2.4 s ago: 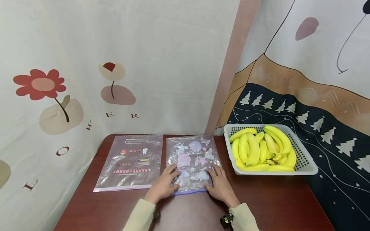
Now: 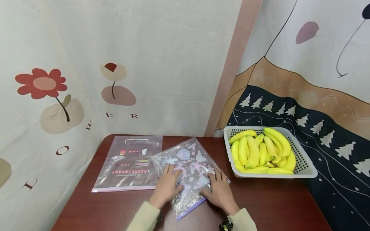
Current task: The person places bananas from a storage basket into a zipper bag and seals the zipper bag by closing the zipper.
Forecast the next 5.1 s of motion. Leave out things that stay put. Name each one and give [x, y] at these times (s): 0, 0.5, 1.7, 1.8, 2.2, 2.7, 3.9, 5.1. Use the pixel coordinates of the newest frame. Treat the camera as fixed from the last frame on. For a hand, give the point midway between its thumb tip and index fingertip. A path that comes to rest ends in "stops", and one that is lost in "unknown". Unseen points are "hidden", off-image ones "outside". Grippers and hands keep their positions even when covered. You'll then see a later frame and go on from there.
clear patterned bag with purple zipper: [190, 175] [189, 176] [184, 180] [184, 180] [184, 181] [182, 182] [180, 183] [179, 184]
left hand: [177, 181] [178, 183] [177, 191] [176, 190] [180, 185] [180, 187] [183, 188] [204, 194]
right hand: [200, 183] [199, 184] [199, 182] [198, 183] [193, 188] [193, 188] [204, 175] [208, 181]

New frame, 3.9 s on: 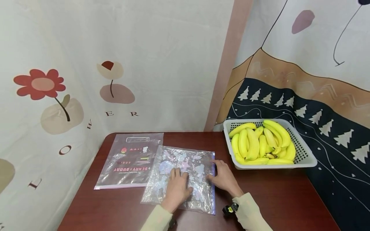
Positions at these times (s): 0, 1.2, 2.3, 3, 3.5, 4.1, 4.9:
clear patterned bag with purple zipper: [181, 178] [180, 179] [176, 179] [184, 172] [193, 165] [196, 165] [198, 162]
left hand: [184, 183] [205, 188] [199, 181] [187, 167] [176, 159] [180, 156] [173, 152]
right hand: [205, 169] [210, 175] [202, 175] [203, 168] [215, 158] [212, 155] [220, 147]

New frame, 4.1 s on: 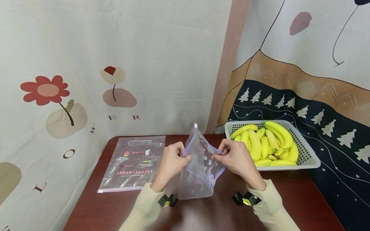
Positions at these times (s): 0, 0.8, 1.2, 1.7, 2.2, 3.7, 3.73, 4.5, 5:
left hand: [181, 158] [174, 154] [179, 146] [179, 148] [178, 149] [177, 151] stops
right hand: [213, 156] [220, 148] [213, 144] [212, 145] [221, 135] [276, 129] [276, 129] [284, 132] [286, 129]

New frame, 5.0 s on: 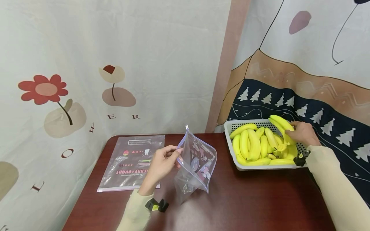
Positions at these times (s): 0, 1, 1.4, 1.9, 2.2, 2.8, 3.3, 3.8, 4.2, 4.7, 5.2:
bunch of two yellow bananas: [283, 130] [259, 126] [245, 127] [232, 129] [223, 132] [204, 145] [205, 150] [203, 156] [194, 161] [190, 169] [190, 168]
left hand: [177, 151] [178, 151] [177, 151] [179, 151] [180, 151] [182, 152] [182, 153] [181, 152] [181, 151] [176, 144] [172, 142]
right hand: [286, 128] [257, 121] [244, 122] [230, 122] [223, 124] [205, 139] [201, 147] [196, 149] [197, 148] [199, 138] [203, 144]

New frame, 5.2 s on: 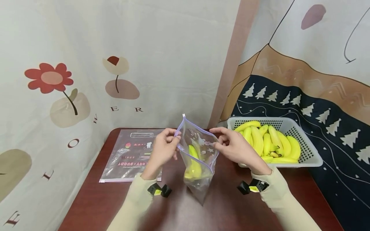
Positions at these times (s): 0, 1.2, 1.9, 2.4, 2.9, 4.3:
right hand: [206, 140] [211, 139] [237, 129] [252, 134] [251, 138] [254, 126]

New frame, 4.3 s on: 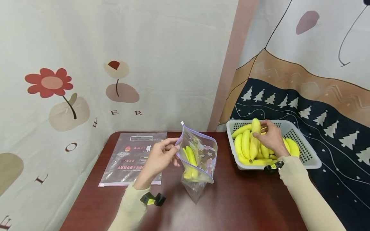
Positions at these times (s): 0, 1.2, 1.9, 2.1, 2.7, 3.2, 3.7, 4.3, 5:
bunch of two yellow bananas: [190, 162] [190, 162] [191, 162] [190, 162] [190, 162] [190, 163] [189, 166] [188, 166] [186, 169]
single yellow banana: [255, 139] [242, 126] [218, 125] [210, 132] [204, 148] [202, 153] [194, 161] [192, 160] [194, 165]
left hand: [175, 144] [176, 143] [176, 143] [176, 143] [177, 143] [178, 143] [177, 144] [175, 141] [166, 126]
right hand: [253, 128] [240, 113] [219, 113] [210, 119] [195, 135] [193, 139] [194, 138] [213, 157] [210, 146]

